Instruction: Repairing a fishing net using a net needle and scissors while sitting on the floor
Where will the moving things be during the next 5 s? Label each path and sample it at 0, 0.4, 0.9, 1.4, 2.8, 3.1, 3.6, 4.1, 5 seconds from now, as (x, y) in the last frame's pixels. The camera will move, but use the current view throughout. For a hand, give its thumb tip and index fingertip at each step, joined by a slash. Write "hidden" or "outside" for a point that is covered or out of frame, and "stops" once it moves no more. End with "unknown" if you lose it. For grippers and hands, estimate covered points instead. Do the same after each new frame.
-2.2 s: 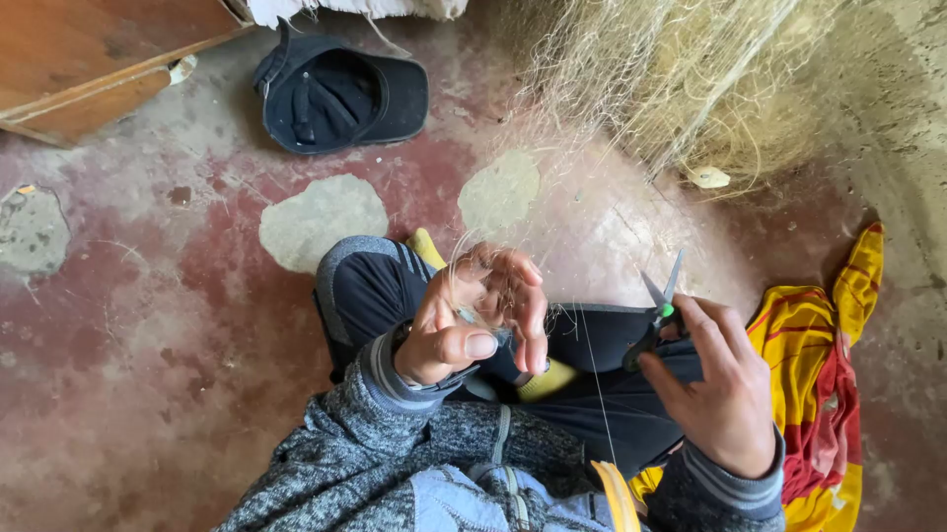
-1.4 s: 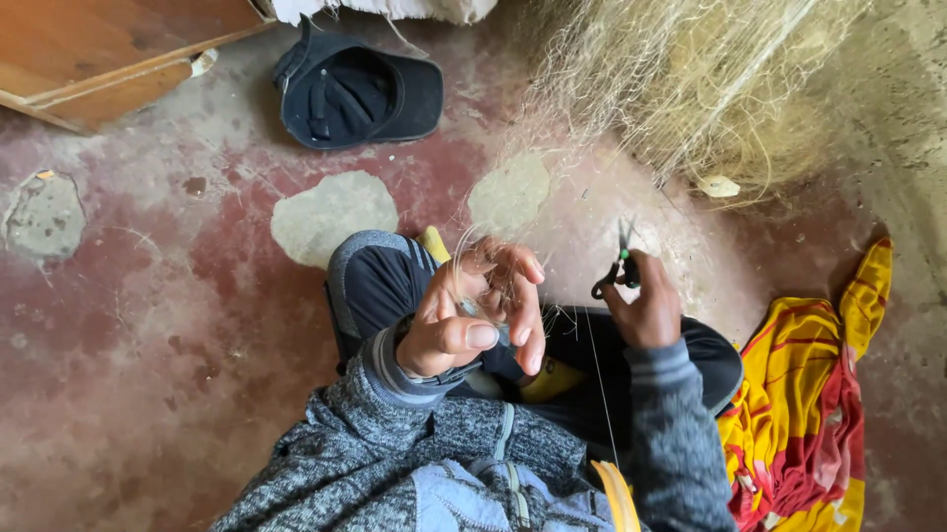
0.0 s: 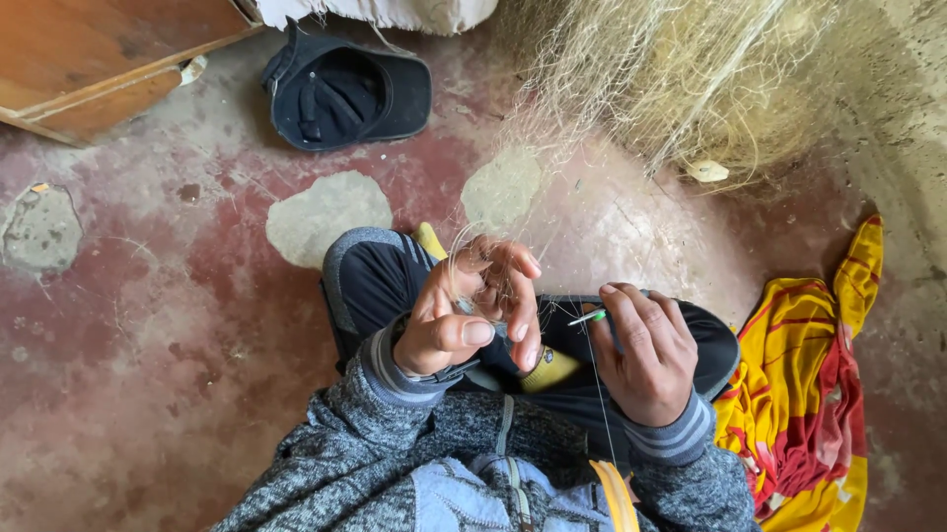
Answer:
small black-handled scissors: (601, 315) (599, 320) (617, 243) (594, 292) stops
yellow net needle: (616, 497) (616, 497) (616, 497) (616, 497) (570, 314) (562, 292) (590, 317) (574, 274) (688, 270)
pale fishing net: (599, 89) (594, 89) (587, 96) (569, 96) (569, 138) (575, 138) (568, 150) (555, 163) (541, 178)
left hand: (490, 339)/(536, 271) (487, 342)/(533, 275) (480, 353)/(527, 280) (470, 348)/(522, 279) (477, 362)/(524, 289) (494, 359)/(531, 284) (486, 357)/(528, 284) (507, 350)/(530, 286) (457, 343)/(495, 293)
right hand: (598, 306)/(599, 294) (598, 313)/(597, 303) (621, 271)/(631, 233) (611, 310)/(641, 266) (567, 331)/(558, 326) (568, 322)/(543, 310) (598, 380)/(593, 351) (566, 324)/(551, 322) (726, 353)/(718, 331)

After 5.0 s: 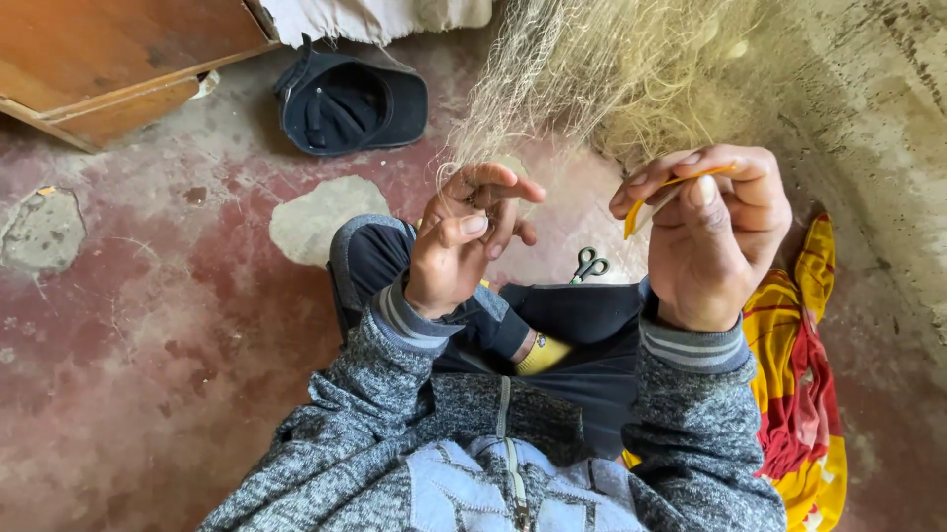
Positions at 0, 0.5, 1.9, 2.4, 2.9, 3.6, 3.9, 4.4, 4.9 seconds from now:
yellow net needle: (666, 188) (687, 206) (559, 184) (561, 172) (551, 167) (582, 141) (590, 145) (601, 150) (584, 170)
left hand: (482, 225)/(512, 185) (504, 209)/(506, 185) (518, 179)/(532, 178) (524, 175)/(536, 178) (536, 172)/(545, 165) (525, 173)/(536, 180) (506, 167)/(519, 168) (507, 161)/(516, 171) (512, 161)/(521, 163)
right hand: (698, 182)/(691, 176) (722, 199)/(699, 196) (553, 177)/(528, 166) (560, 169)/(542, 155) (570, 160)/(540, 145) (603, 130)/(569, 135) (598, 136)/(581, 134) (597, 145)/(595, 140) (552, 159)/(552, 150)

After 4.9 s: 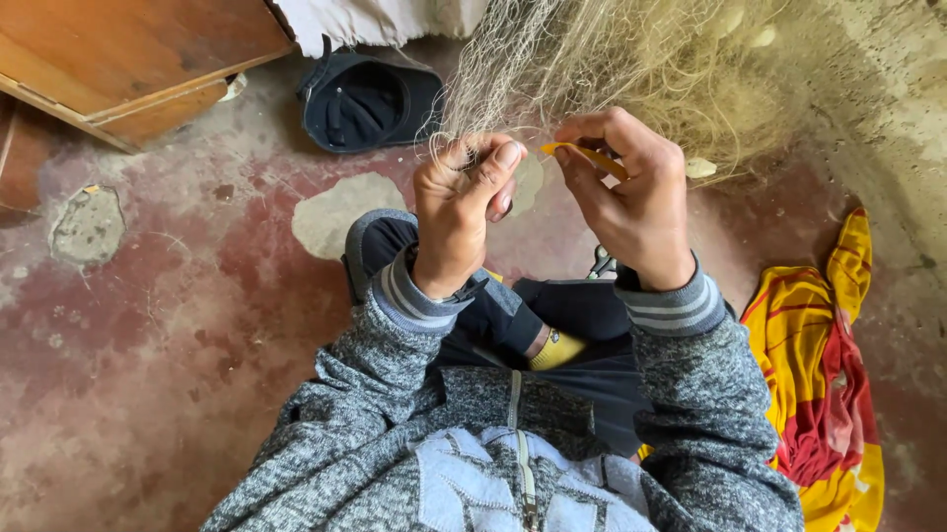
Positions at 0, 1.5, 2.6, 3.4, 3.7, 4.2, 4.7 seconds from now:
yellow net needle: (587, 157) (679, 267) (611, 169) (609, 183) (607, 191) (601, 184) (603, 180)
left hand: (513, 148)/(523, 151) (532, 173)/(538, 176) (533, 187)/(519, 148) (522, 193)/(518, 159) (526, 182)/(524, 166) (519, 176)/(520, 170) (549, 192)/(533, 167)
right hand: (554, 145)/(553, 136) (712, 279)/(734, 278) (570, 172)/(569, 166) (573, 184)/(568, 179) (565, 187)/(565, 190) (567, 180)/(562, 181) (567, 178)/(562, 175)

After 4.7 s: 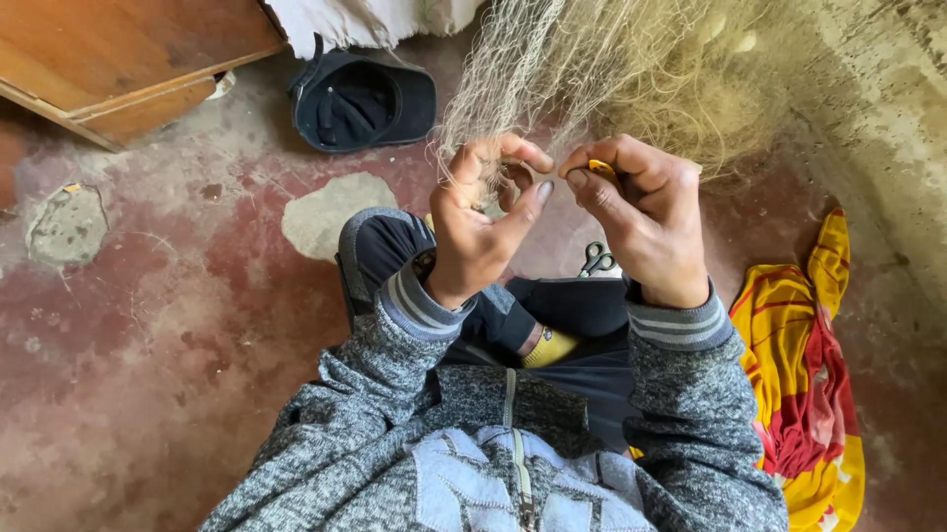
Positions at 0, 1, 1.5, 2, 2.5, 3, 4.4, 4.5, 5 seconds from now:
yellow net needle: (601, 168) (605, 161) (599, 150) (618, 147) (468, 269) (456, 275) (580, 172) stops
pale fishing net: (547, 66) (544, 67) (550, 61) (559, 60) (583, 67) (589, 70) (564, 66) stops
left hand: (549, 180)/(533, 155) (558, 172)/(535, 152) (559, 164)/(537, 143) (528, 162)/(519, 142) (535, 178)/(541, 149) (561, 205)/(555, 149) (523, 164)/(529, 129) (524, 166)/(531, 131) (535, 163)/(538, 125)
right hand: (565, 166)/(561, 164) (572, 160)/(564, 163) (567, 153)/(563, 152) (591, 140)/(572, 148) (466, 257)/(448, 233) (459, 260)/(432, 235) (566, 165)/(556, 159) (560, 162)/(553, 160) (557, 164)/(556, 160)

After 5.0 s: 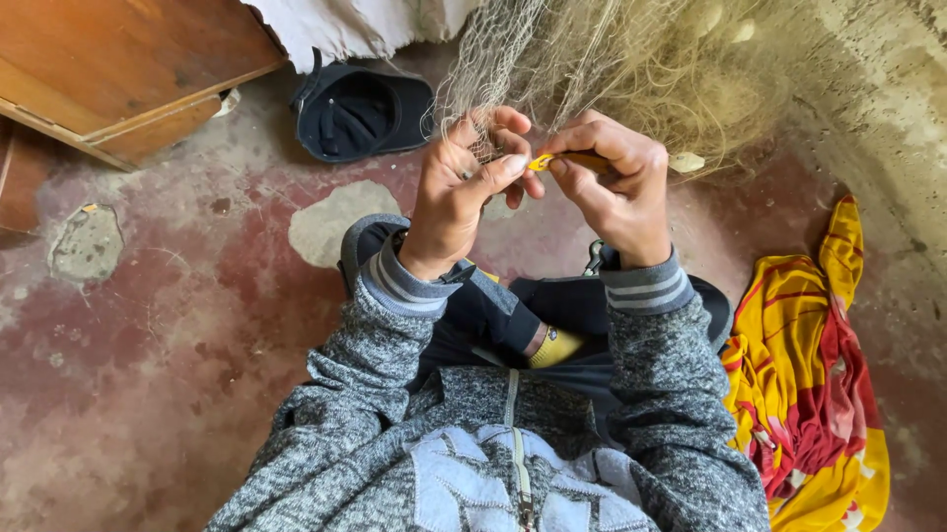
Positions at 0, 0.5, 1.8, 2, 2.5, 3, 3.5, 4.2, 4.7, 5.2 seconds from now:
yellow net needle: (565, 160) (572, 163) (564, 257) (567, 240) (616, 237) (559, 231) (556, 214) (555, 225) (559, 229) (585, 220)
pale fishing net: (539, 59) (544, 58) (543, 59) (546, 65) (533, 64) (529, 69) (524, 74) (535, 71) (548, 71) (550, 76)
left hand: (522, 158)/(523, 121) (527, 161)/(528, 124) (513, 150)/(514, 121) (514, 148)/(516, 120) (512, 156)/(506, 127) (505, 174)/(508, 133) (501, 179)/(508, 137) (514, 168)/(519, 135) (529, 151)/(526, 142) (530, 157)/(526, 155)
right hand: (543, 158)/(543, 154) (557, 162)/(576, 127) (567, 271)/(575, 264) (571, 244)/(581, 250) (636, 274)/(643, 276) (574, 204)/(578, 191) (530, 205)/(530, 189) (529, 208)/(522, 207) (537, 216)/(530, 216) (564, 204)/(557, 204)

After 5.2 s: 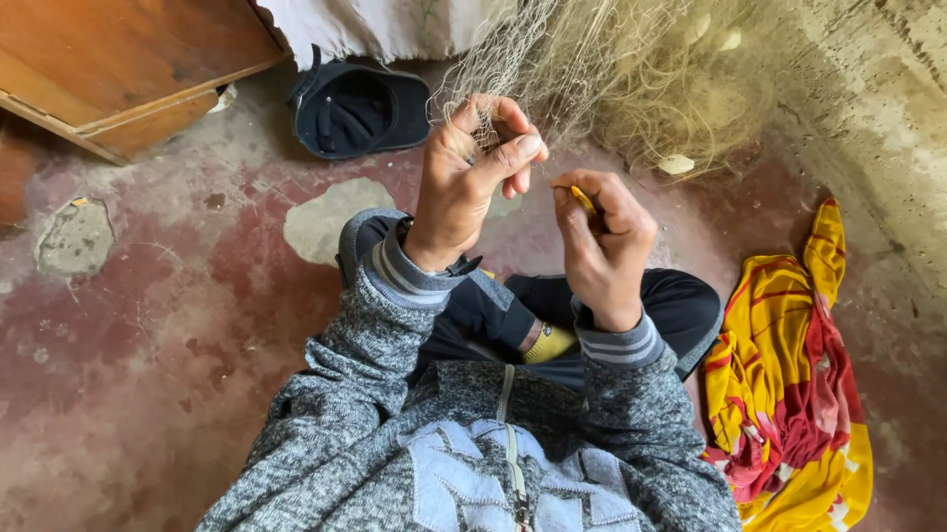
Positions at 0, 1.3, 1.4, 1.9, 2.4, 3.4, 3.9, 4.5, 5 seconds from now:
yellow net needle: (584, 204) (608, 164) (620, 165) (567, 125) (563, 101) (536, 143) (505, 228) (581, 165) (574, 147)
pale fishing net: (553, 59) (537, 53) (533, 59) (537, 54) (530, 56) (540, 56) (560, 58) (567, 61) (567, 58)
left hand: (533, 139)/(529, 137) (506, 145)/(508, 121) (499, 140)/(500, 127) (511, 148)/(508, 132) (517, 158)/(514, 145) (510, 147)/(516, 145) (540, 148)/(533, 153) (559, 141)/(558, 151) (552, 140)/(552, 146)
right hand: (564, 189)/(557, 188) (590, 148)/(579, 142) (613, 152)/(619, 135) (572, 127)/(558, 113) (574, 100)/(582, 78) (514, 157)/(523, 186) (505, 212)/(473, 214) (590, 175)/(579, 155) (580, 150)/(573, 136)

